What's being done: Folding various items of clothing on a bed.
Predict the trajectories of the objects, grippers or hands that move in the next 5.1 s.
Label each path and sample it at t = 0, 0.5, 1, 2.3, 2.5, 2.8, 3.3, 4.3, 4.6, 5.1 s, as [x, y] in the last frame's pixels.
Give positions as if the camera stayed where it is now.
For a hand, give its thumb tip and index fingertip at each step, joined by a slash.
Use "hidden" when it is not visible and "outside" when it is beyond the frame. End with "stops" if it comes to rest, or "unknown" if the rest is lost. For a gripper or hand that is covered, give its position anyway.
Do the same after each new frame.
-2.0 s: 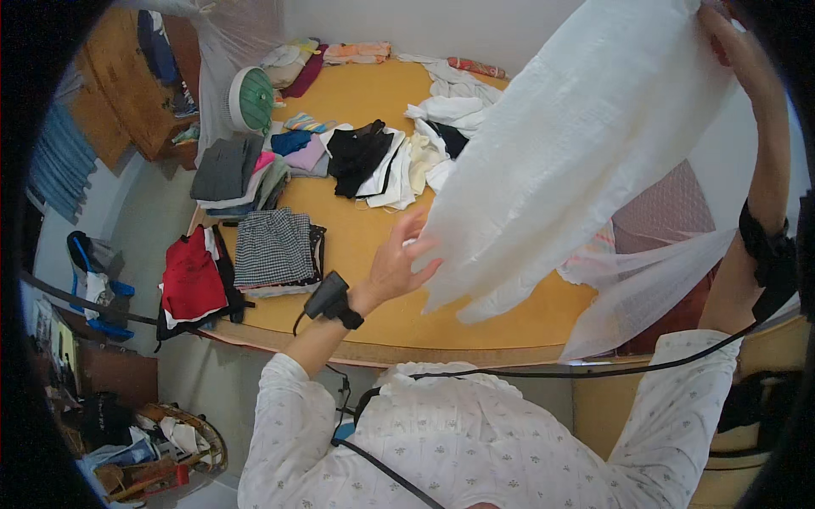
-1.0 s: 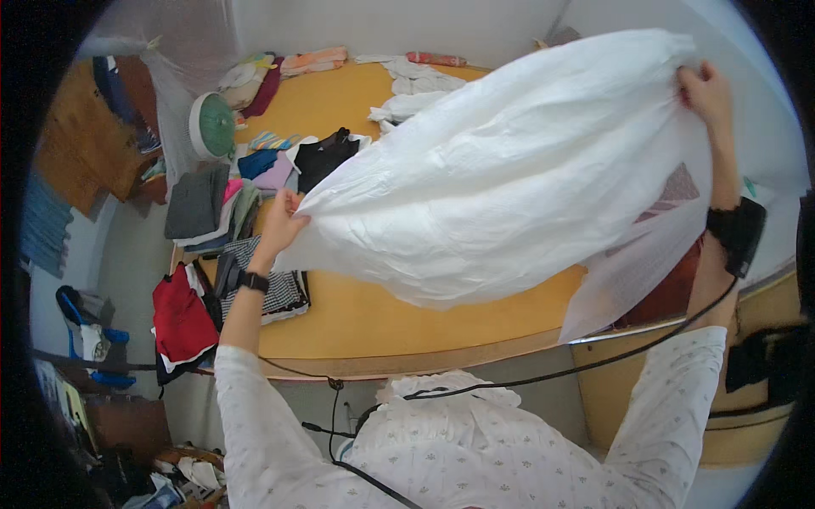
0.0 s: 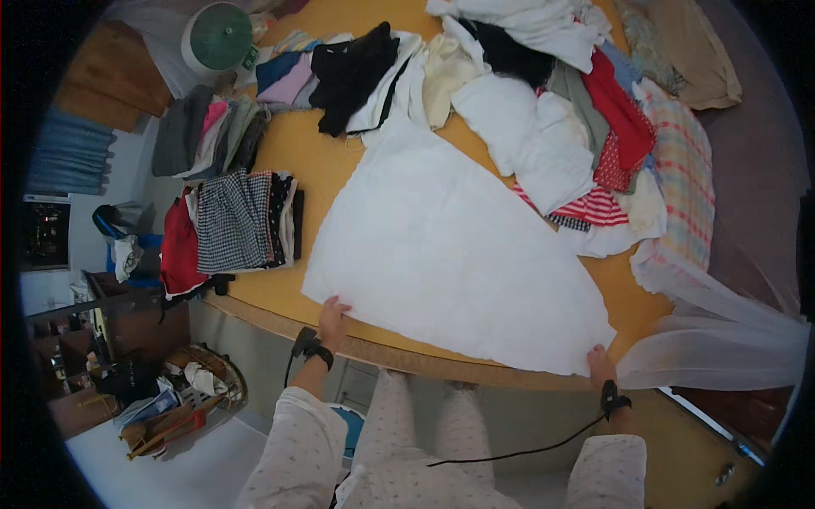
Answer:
long white flared skirt: [439, 255] [446, 259] [445, 264] [441, 276] [441, 276] [436, 275] [425, 268] [457, 248] [462, 256] [462, 255]
left hand: [341, 313]/[345, 303] [399, 244]/[386, 217] [374, 210]/[355, 187] [344, 315]/[325, 291] [339, 319]/[321, 296] [302, 331]/[289, 331] [302, 330]/[302, 331] [338, 192]/[334, 196] [330, 256]/[322, 261] [330, 247]/[326, 245]
right hand: [591, 366]/[594, 355] [507, 292]/[523, 266] [502, 274]/[520, 250] [515, 359]/[537, 343] [506, 361]/[523, 341] [502, 385]/[510, 362] [519, 375]/[514, 355] [564, 319]/[571, 301] [590, 360]/[608, 348] [594, 346]/[599, 337]

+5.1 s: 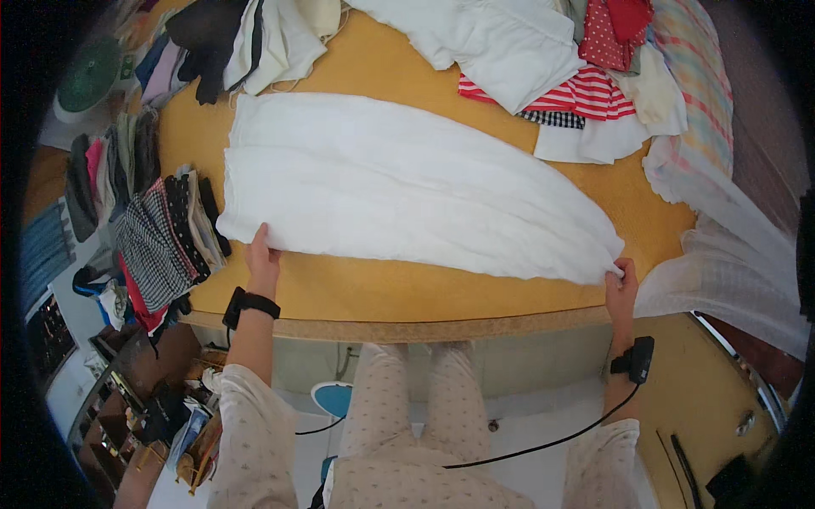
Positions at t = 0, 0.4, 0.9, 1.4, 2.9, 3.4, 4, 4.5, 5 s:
long white flared skirt: [418, 188] [408, 199] [405, 195] [417, 228] [375, 196] [416, 278] [385, 242] [400, 242] [408, 240]
left hand: [264, 223]/[262, 220] [267, 223]/[253, 225] [522, 277]/[520, 245] [526, 300]/[529, 265] [433, 228]/[414, 194] [403, 297]/[416, 287] [360, 260]/[353, 251] [354, 262]/[346, 266] [363, 276]/[366, 277]
right hand: [611, 275]/[616, 264] [599, 289]/[609, 284] [597, 289]/[598, 282] [611, 367]/[618, 329] [473, 268]/[473, 266] [448, 354]/[447, 348] [412, 252]/[409, 219] [420, 241]/[419, 199] [469, 226]/[483, 220]

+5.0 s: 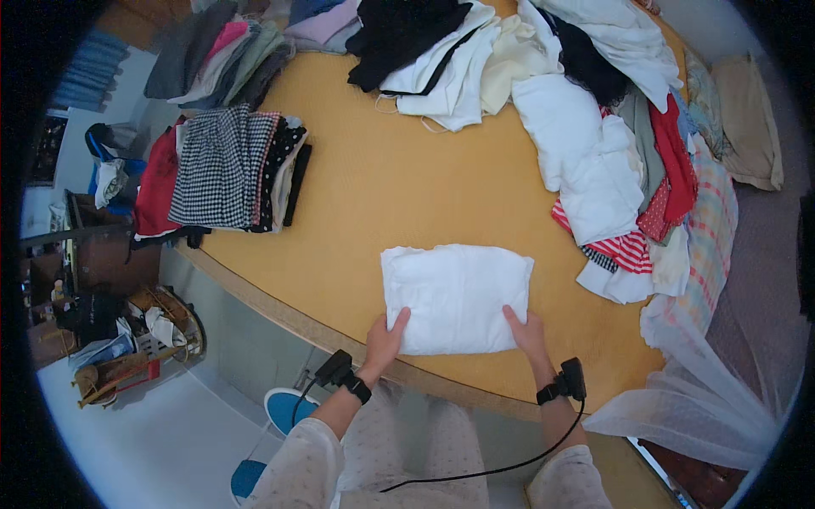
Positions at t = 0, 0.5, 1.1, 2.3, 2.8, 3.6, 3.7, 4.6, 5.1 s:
long white flared skirt: [456, 299] [342, 222] [217, 165] [215, 158] stops
white straight skirt with lace detail: [554, 121] [554, 121] [554, 121] [554, 121] [559, 117] [478, 279] [476, 279] [448, 245] [449, 243]
left hand: [406, 311]/[398, 312] [285, 216]/[294, 213] [183, 171]/[195, 170] [362, 261]/[365, 226] [394, 277]/[384, 228] [431, 264]/[427, 232] [428, 269]/[426, 239] [380, 354]/[395, 341] [401, 290]/[398, 270]
right hand: [504, 309]/[511, 309] [456, 264]/[464, 240] [257, 173]/[273, 155] [512, 208]/[538, 195] [547, 178]/[557, 161] [515, 293]/[519, 267] [513, 289]/[516, 265] [483, 370]/[475, 358] [473, 310]/[479, 296]

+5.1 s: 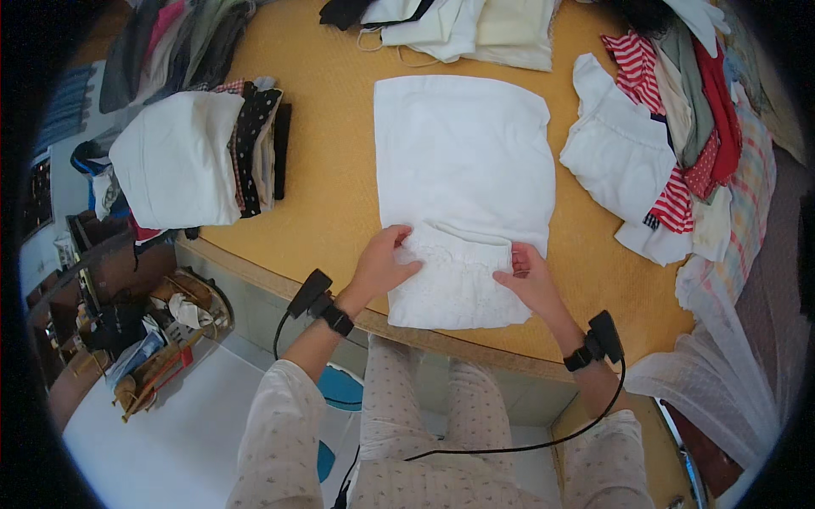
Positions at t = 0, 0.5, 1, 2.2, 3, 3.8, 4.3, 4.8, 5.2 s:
white straight skirt with lace detail: [465, 201] [465, 232] [471, 202] [456, 227] [463, 184] [433, 189] [432, 231] [420, 226] [390, 191]
left hand: [414, 255]/[408, 232] [403, 400]/[414, 388] [429, 275]/[421, 248] [388, 327]/[412, 297] [398, 173]/[400, 176] [353, 168]/[363, 174] [374, 296]/[360, 265] [377, 258]/[369, 241] [470, 193]/[447, 122]
right hand: [497, 274]/[503, 256] [496, 406]/[485, 392] [499, 277]/[506, 259] [481, 346]/[471, 311] [531, 190]/[530, 179] [499, 200]/[512, 188] [491, 356]/[482, 345] [458, 284]/[468, 252] [642, 82]/[650, 75]

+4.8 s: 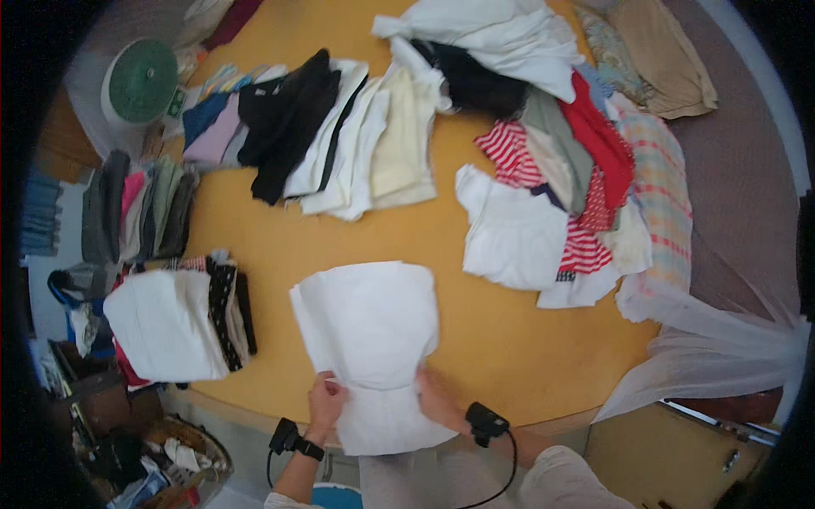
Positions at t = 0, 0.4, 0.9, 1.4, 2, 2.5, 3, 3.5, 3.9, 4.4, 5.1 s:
white straight skirt with lace detail: [372, 354] [337, 333] stops
white elastic-waist shorts: [512, 47] [512, 47] [512, 47] [553, 86] [511, 337] [515, 327] [567, 361] outside hidden hidden hidden
left hand: [343, 389]/[333, 376] [400, 318]/[365, 266] [396, 321]/[378, 267] [395, 320]/[372, 270] [446, 279]/[422, 261] [502, 241]/[469, 220] [485, 318]/[507, 242] outside/[711, 440] unknown
right hand: [418, 391]/[417, 364] [509, 167]/[517, 154] [538, 108]/[551, 91] [571, 194]/[561, 181] [559, 392]/[559, 381] [516, 246]/[528, 228] [557, 375]/[555, 365] outside unknown

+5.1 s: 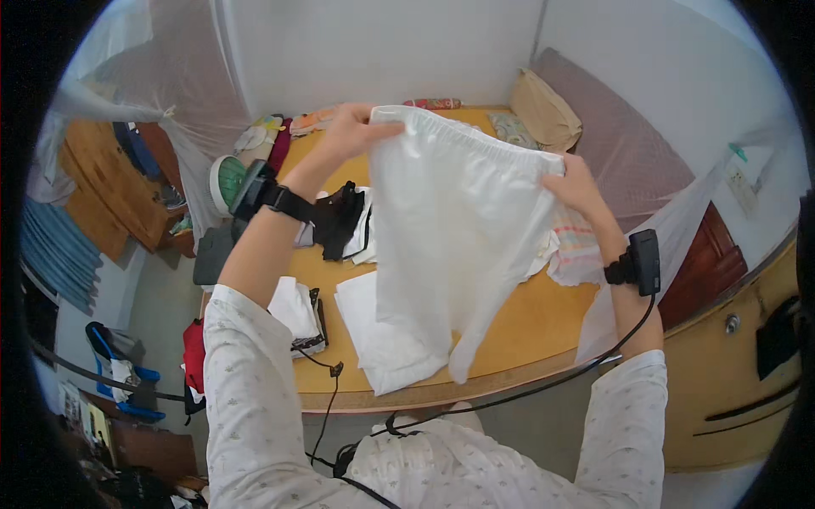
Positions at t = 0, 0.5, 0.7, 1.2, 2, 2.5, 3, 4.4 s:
white elastic-waist shorts: [456, 223] [448, 205] [447, 207] [455, 241] [452, 240] [428, 243] [443, 258] [431, 264]
left hand: [403, 128]/[401, 122] [364, 124]/[362, 118] [359, 127]/[354, 122] [370, 198]/[411, 182] [467, 166]/[465, 153] [450, 168]/[474, 133] [439, 190]/[444, 159] [341, 288]/[352, 282]
right hand: [543, 178]/[546, 163] [558, 140]/[547, 131] [538, 133]/[538, 135] [531, 137]/[530, 135] [483, 183]/[491, 175] [483, 174]/[474, 129] [470, 189]/[463, 171] [537, 317]/[528, 308]

